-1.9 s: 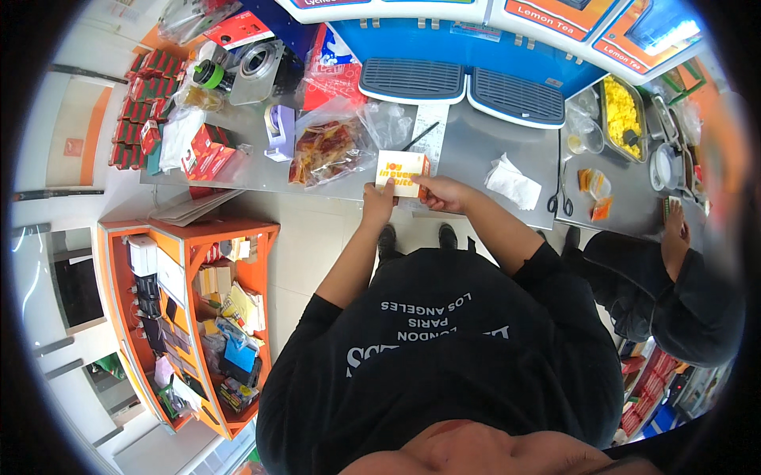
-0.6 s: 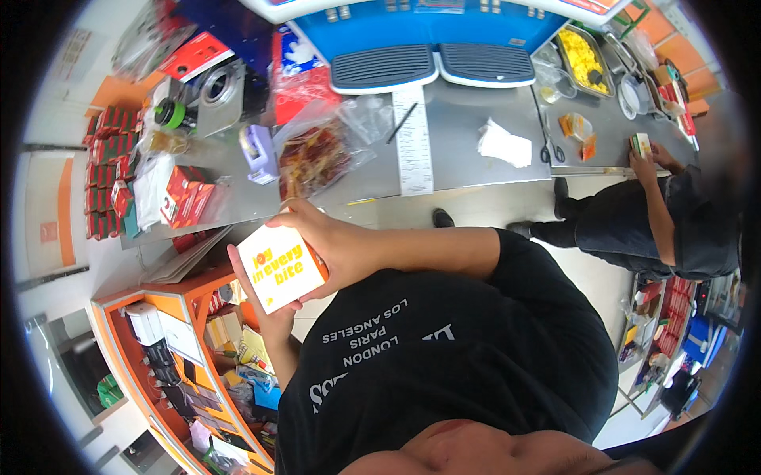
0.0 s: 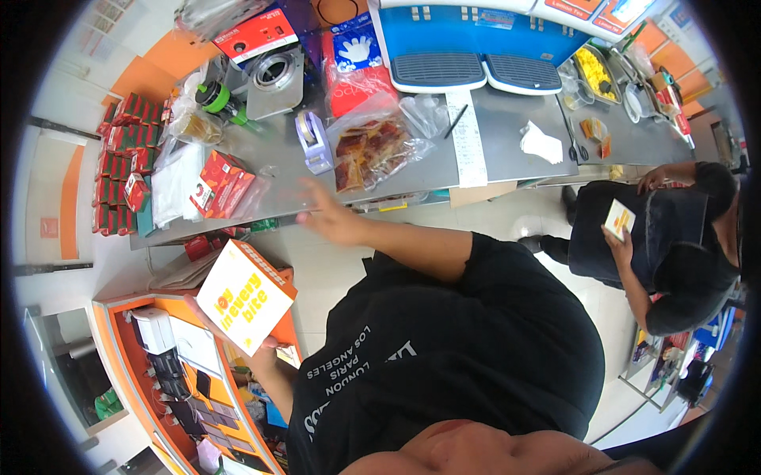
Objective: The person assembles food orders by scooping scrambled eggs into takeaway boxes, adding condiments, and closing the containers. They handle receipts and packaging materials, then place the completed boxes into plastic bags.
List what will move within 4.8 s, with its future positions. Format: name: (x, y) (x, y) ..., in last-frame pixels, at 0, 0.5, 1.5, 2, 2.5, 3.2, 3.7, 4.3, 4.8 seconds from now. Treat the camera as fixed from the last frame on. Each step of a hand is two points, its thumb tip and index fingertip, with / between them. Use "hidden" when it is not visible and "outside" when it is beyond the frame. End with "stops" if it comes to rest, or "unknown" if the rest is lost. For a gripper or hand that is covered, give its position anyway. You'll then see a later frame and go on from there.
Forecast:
white takeaway box with yellow lettering: (246, 296) (205, 251) (179, 171) (173, 184) (186, 192) (239, 217) (282, 180) (273, 180) (273, 180)
left hand: (274, 346)/(190, 292) (221, 275)/(164, 259) (179, 190)/(154, 170) (184, 202)/(157, 180) (184, 202)/(192, 181) (250, 244)/(237, 192) (203, 216)/(194, 203) (195, 178)/(185, 168) (191, 159)/(194, 154)
right hand: (302, 223)/(301, 185) (324, 157)/(326, 160) (263, 186)/(265, 190) (191, 200)/(197, 202) (204, 206)/(220, 208) (281, 197)/(291, 192) (314, 182)/(332, 168) (323, 208)/(330, 203) (326, 221)/(330, 219)

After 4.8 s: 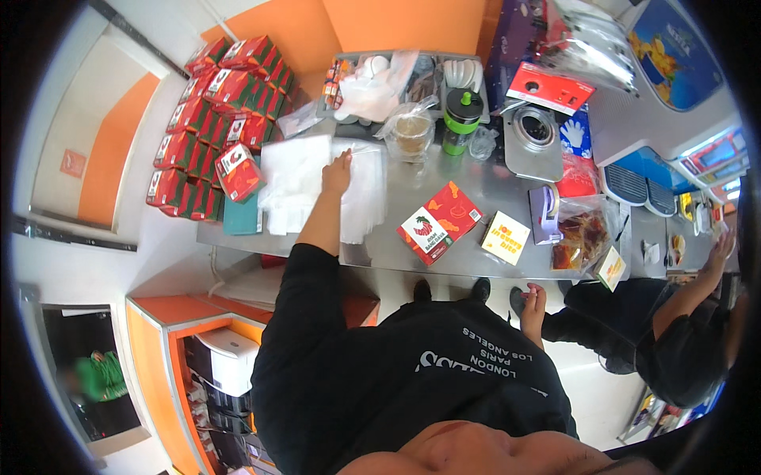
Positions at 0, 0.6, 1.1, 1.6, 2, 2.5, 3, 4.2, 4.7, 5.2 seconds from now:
clear plastic bag: (360, 188) (296, 93) (352, 225) (378, 318) (438, 336) (468, 334) (457, 350) (443, 353) (444, 380) (447, 371)
left hand: (349, 156)/(349, 149) (250, 48)/(251, 58) (297, 269)/(321, 231) (347, 344)/(357, 333) (404, 350)/(421, 343) (435, 361)/(449, 357) (442, 365)/(449, 369) (413, 370)/(423, 368) (431, 383)/(426, 373) (445, 384)/(436, 373)
right hand: (533, 289)/(529, 285) (525, 282)/(523, 273) (367, 294)/(362, 264) (408, 361)/(396, 336) (474, 340)/(475, 332) (470, 351)/(468, 348) (447, 377)/(446, 372) (430, 368)/(431, 364) (431, 370)/(434, 376) (435, 371)/(437, 379)

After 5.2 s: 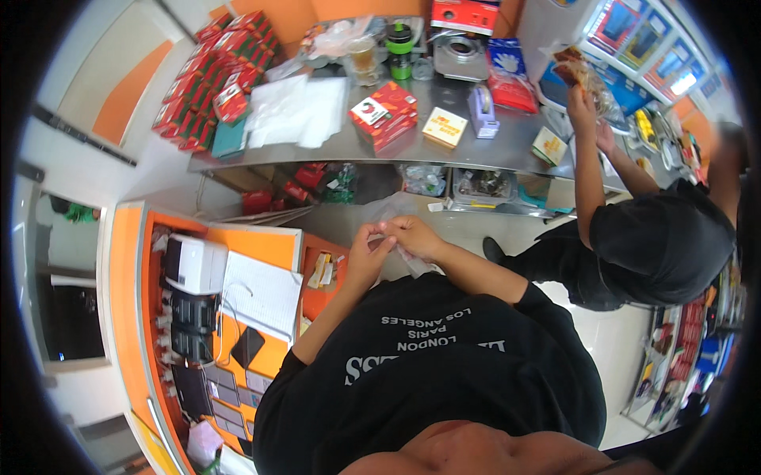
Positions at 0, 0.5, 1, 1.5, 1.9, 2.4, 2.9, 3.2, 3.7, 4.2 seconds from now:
clear plastic bag: (396, 232) (397, 231) (413, 205) (416, 197) (413, 222) (405, 231) (406, 212) (402, 221) (391, 228) (399, 222)
left hand: (393, 237)/(384, 230) (364, 221)/(366, 224) (381, 216)/(380, 219) (363, 189)/(369, 200) (378, 214)/(382, 204) (369, 219)/(359, 220) (363, 212)/(363, 227) (367, 223)/(379, 245) (353, 236)/(351, 233) (372, 231)/(375, 232)
right hand: (382, 224)/(387, 242) (394, 222)/(401, 232) (450, 199)/(448, 198) (459, 186)/(461, 185) (448, 211)/(443, 193) (438, 215)/(442, 206) (465, 189)/(461, 185) (436, 207)/(438, 207) (421, 225)/(418, 218) (420, 226)/(418, 226)

